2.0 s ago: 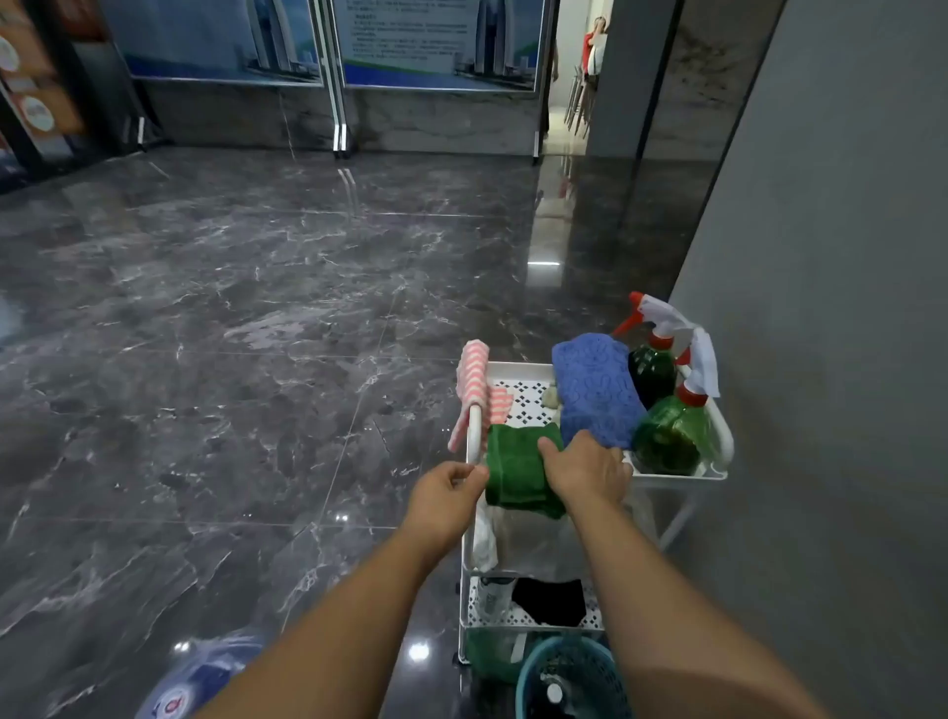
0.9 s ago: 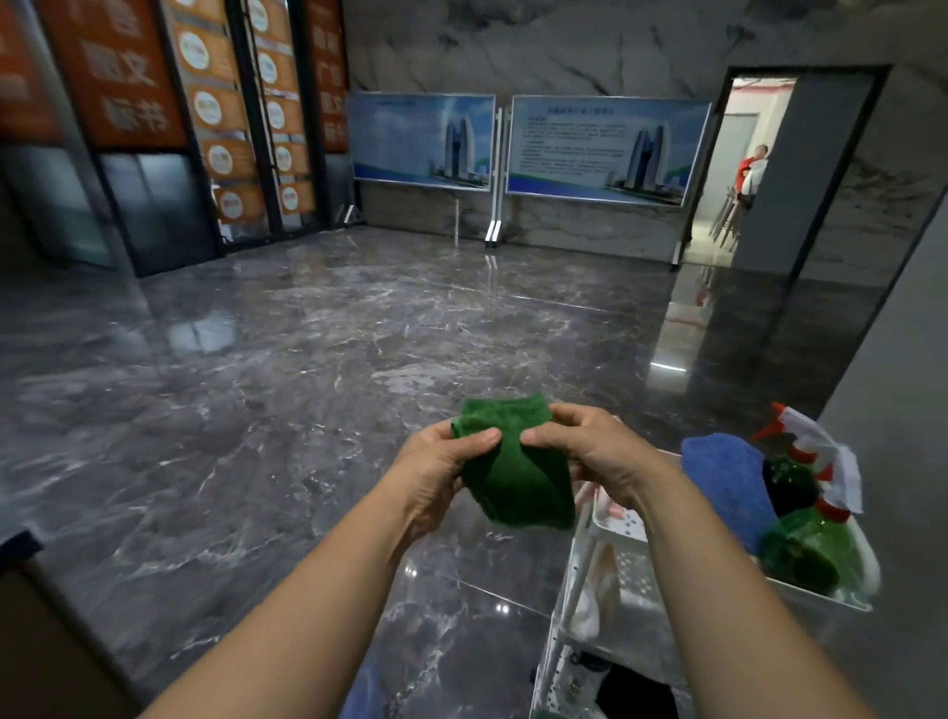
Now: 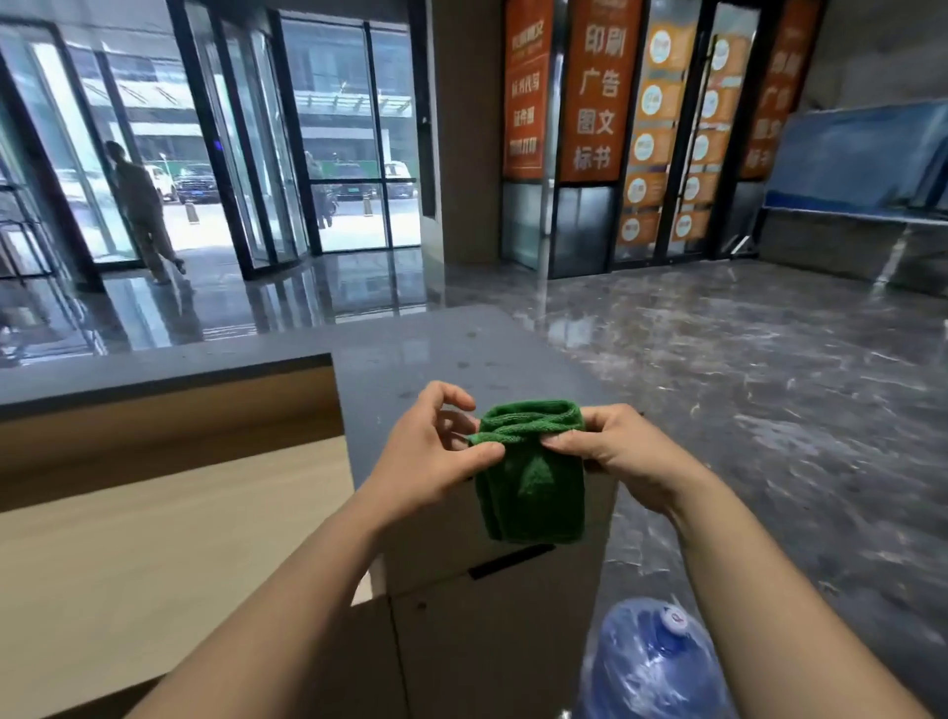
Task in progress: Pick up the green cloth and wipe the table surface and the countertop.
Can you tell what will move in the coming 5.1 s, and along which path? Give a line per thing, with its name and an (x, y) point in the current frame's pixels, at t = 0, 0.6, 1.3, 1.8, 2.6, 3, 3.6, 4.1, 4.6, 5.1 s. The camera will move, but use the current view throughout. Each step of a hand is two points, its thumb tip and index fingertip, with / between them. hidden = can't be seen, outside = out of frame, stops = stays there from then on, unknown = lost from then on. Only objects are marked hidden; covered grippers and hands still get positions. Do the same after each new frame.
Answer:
green cloth: (530, 471) (213, 536) (165, 538) (165, 581) (203, 583) (189, 581) (316, 536) (213, 593) (240, 572) (311, 519)
left hand: (503, 450)/(476, 417) (169, 500)/(147, 495) (117, 501)/(127, 505) (140, 557)/(134, 552) (118, 605)/(142, 541) (110, 652)/(128, 557) (110, 654)/(129, 565) (107, 658)/(131, 572) (108, 659)/(130, 575) (130, 609)/(127, 576)
right hand: (540, 443)/(530, 436) (222, 486)/(214, 484) (174, 498)/(171, 498) (175, 558)/(189, 565) (197, 555)/(230, 511) (145, 580)/(185, 538) (294, 530)/(318, 498) (190, 597)/(209, 555) (212, 565)/(249, 527) (292, 512)/(312, 482)

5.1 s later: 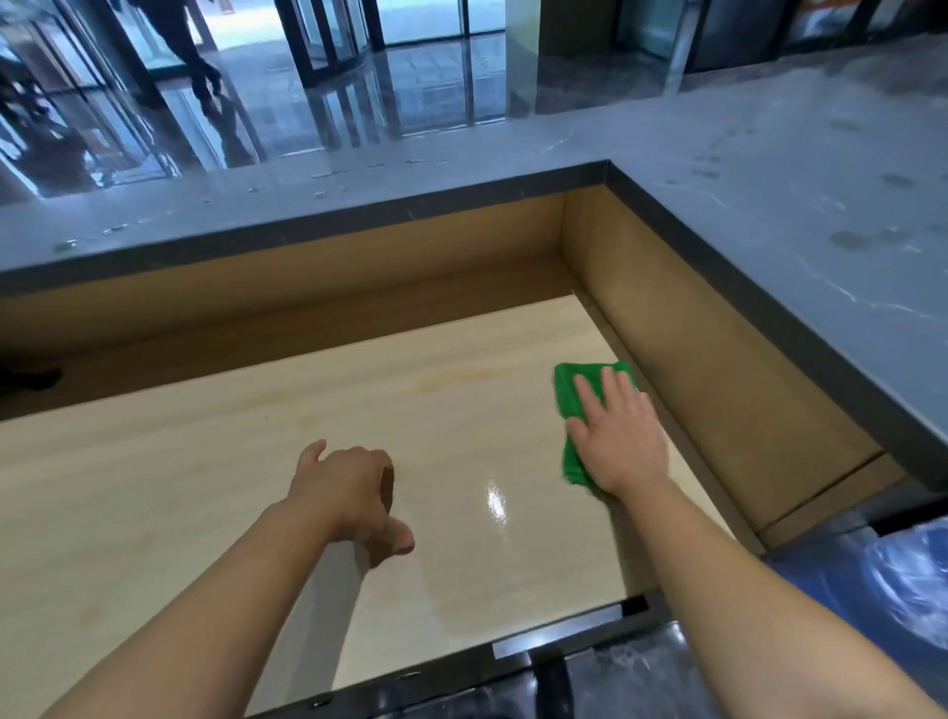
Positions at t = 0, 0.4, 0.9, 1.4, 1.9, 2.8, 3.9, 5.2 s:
green cloth: (598, 424) (474, 434) (576, 375) (422, 386) (539, 341) (475, 317) (401, 328) (237, 359)
left hand: (421, 540)/(388, 486) (408, 481)/(372, 414) (420, 432)/(384, 399) (380, 417)/(385, 378) (374, 421)/(385, 373) (392, 413)/(371, 342) (391, 412)/(372, 340) (185, 450)/(176, 365)
right hand: (573, 413)/(584, 369) (436, 428)/(453, 379) (554, 365)/(565, 330) (397, 382)/(396, 345) (513, 332)/(528, 300) (447, 309)/(456, 286) (379, 327)/(374, 308) (204, 362)/(210, 330)

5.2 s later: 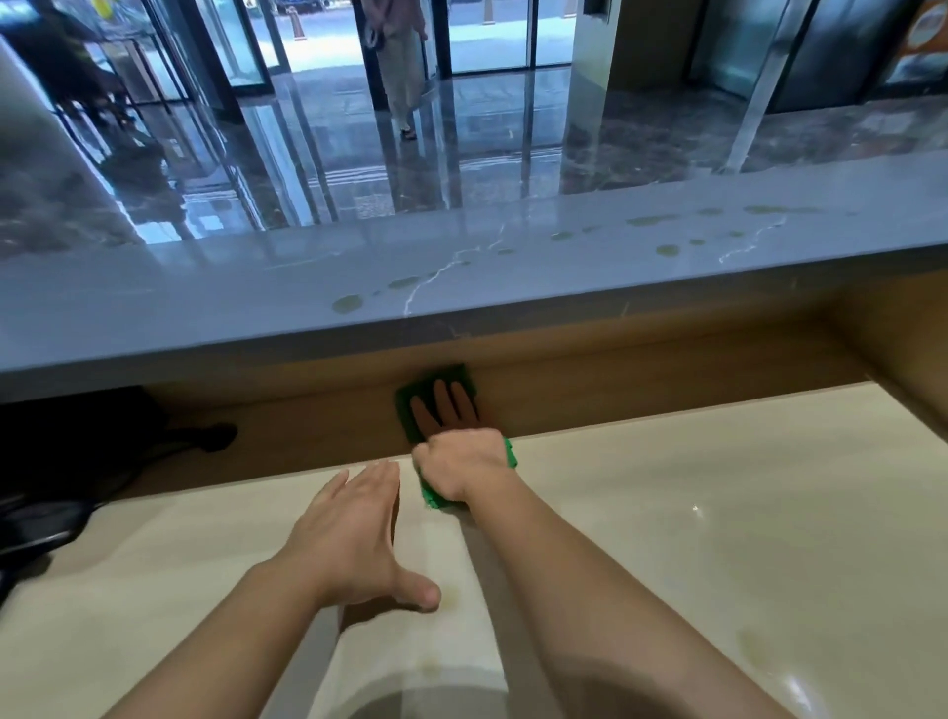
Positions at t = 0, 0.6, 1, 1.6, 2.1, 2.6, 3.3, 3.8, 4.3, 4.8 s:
green cloth: (450, 434) (653, 431) (528, 478) (666, 524) (535, 609) (681, 620) outside outside outside outside
left hand: (453, 588)/(402, 446) (463, 613)/(409, 484) (460, 657)/(388, 499) outside/(423, 567) outside outside outside outside outside outside
right hand: (417, 437)/(416, 393) (627, 420)/(636, 382) (495, 459)/(514, 419) (639, 514)/(641, 457) (487, 605)/(499, 528) (652, 620)/(640, 541) outside/(505, 663) outside/(850, 665) outside outside

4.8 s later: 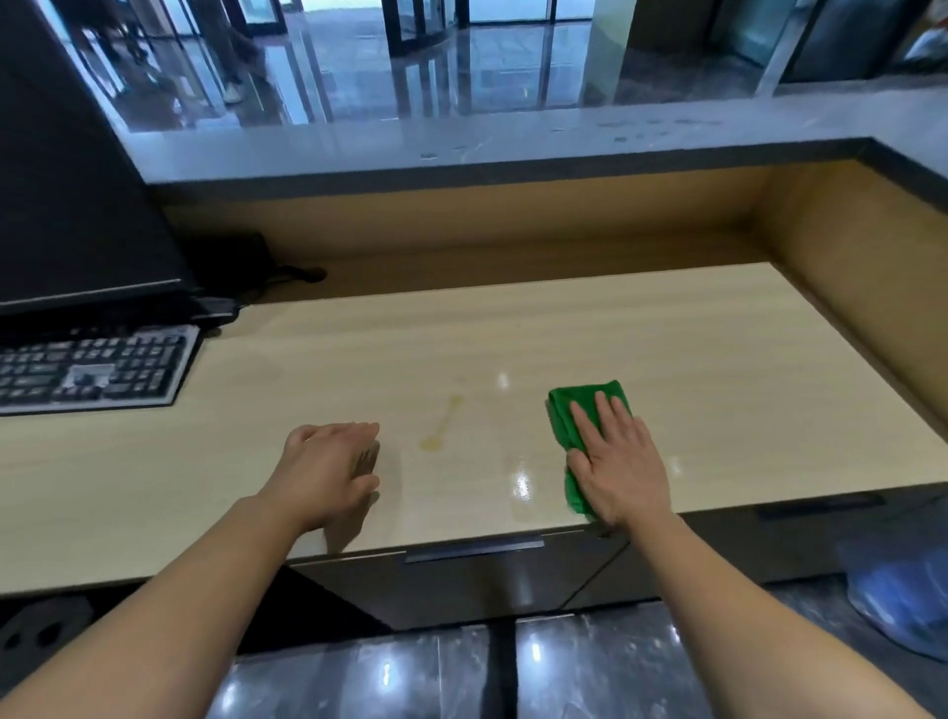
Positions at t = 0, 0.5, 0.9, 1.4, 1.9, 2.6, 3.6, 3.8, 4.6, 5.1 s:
green cloth: (594, 446) (396, 461) (360, 447) (498, 381) (323, 398) (453, 336) (479, 278) (422, 278) (517, 276) (409, 330)
left hand: (378, 465)/(379, 413) (257, 501)/(285, 464) (258, 516)/(289, 474) (329, 491)/(320, 456) (330, 494)/(318, 434) (329, 426)/(311, 419) (360, 376)/(335, 345) (359, 377)/(336, 343) (359, 376)/(335, 324) (357, 376)/(337, 345)
right hand: (574, 441)/(580, 396) (363, 459)/(390, 410) (339, 459)/(335, 411) (472, 382)/(489, 344) (316, 408)/(291, 376) (421, 331)/(435, 301) (459, 275)/(469, 248) (402, 278)/(410, 249) (501, 275)/(509, 254) (383, 333)/(384, 298)

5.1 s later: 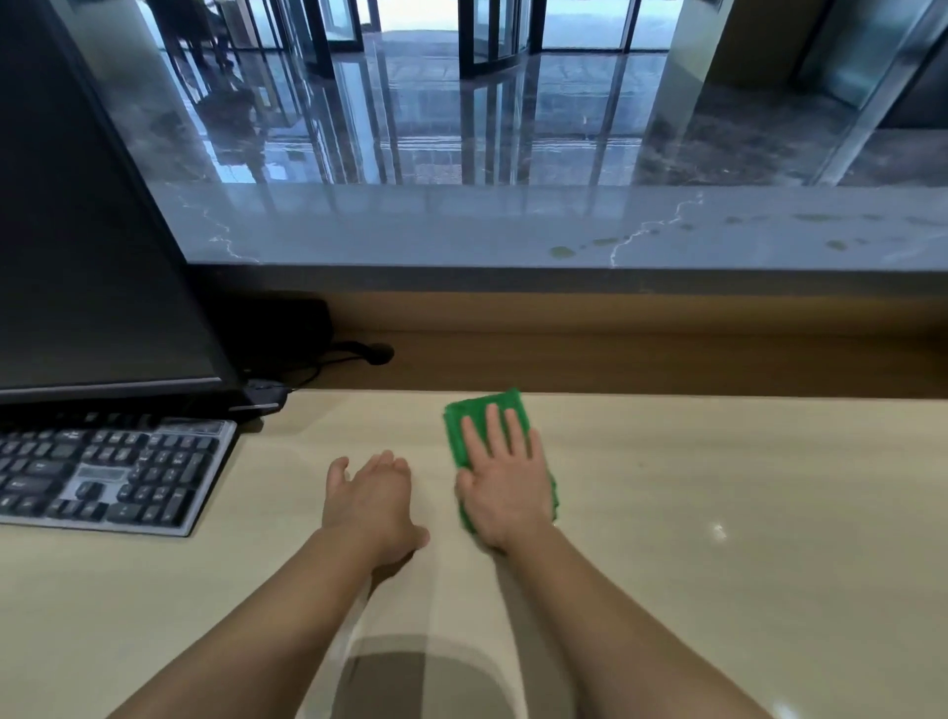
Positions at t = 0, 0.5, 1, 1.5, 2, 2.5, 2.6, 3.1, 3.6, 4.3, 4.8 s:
green cloth: (496, 458) (706, 502) (699, 597) (830, 677) outside outside outside (767, 216) (683, 211) (407, 214) (592, 210)
left hand: (427, 522)/(402, 467) (520, 578)/(507, 530) (542, 661)/(545, 638) (612, 680)/(597, 598) (797, 677)/(715, 560) (743, 464)/(658, 378) (689, 417)/(612, 345) (455, 268)/(423, 220) (402, 274)/(400, 230) (349, 275)/(360, 232) (352, 276)/(358, 228)
right hand: (463, 460)/(466, 409) (688, 499)/(680, 445) (654, 589)/(667, 521) (839, 712)/(767, 591) outside outside outside (810, 165)/(787, 151) (660, 199)/(670, 171) (377, 207)/(373, 173) (579, 194)/(581, 167)

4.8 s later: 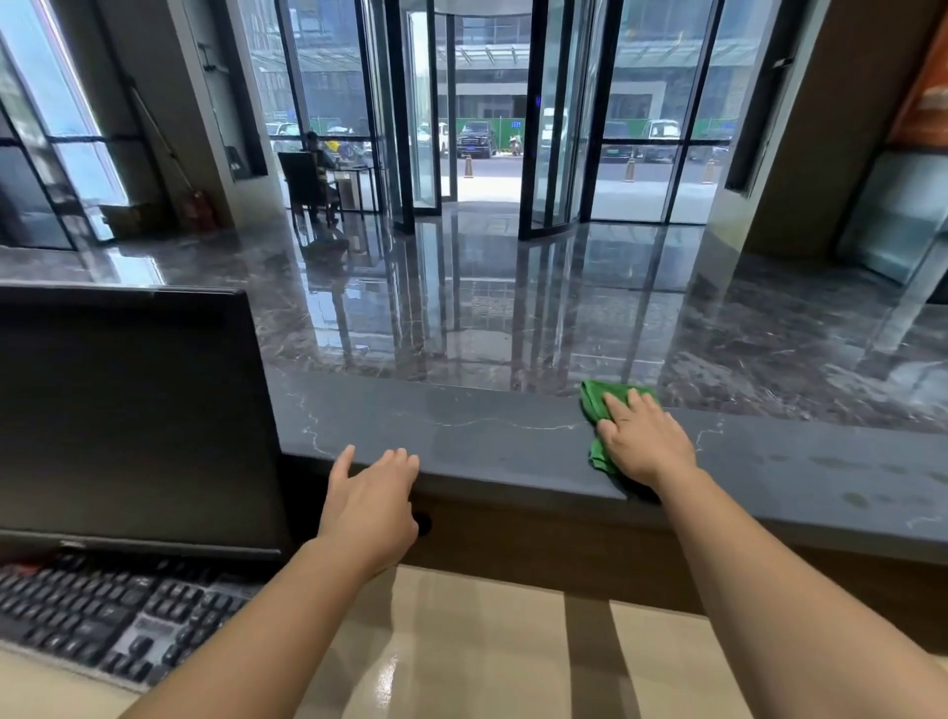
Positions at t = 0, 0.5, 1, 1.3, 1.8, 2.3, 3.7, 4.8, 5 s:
green cloth: (619, 428) (461, 413) (390, 428) (530, 440) (454, 447) (373, 445) outside outside outside
left hand: (406, 487)/(417, 441) (356, 486)/(358, 427) (341, 502)/(348, 450) (365, 499)/(370, 437) (294, 530)/(302, 467) (318, 530)/(328, 467) (843, 567)/(843, 495) (826, 554)/(815, 509) (830, 553)/(816, 512)
right hand: (607, 417)/(610, 389) (436, 404)/(443, 375) (376, 429)/(373, 397) (520, 437)/(516, 403) (421, 438)/(439, 404) (371, 481)/(353, 415) outside outside outside

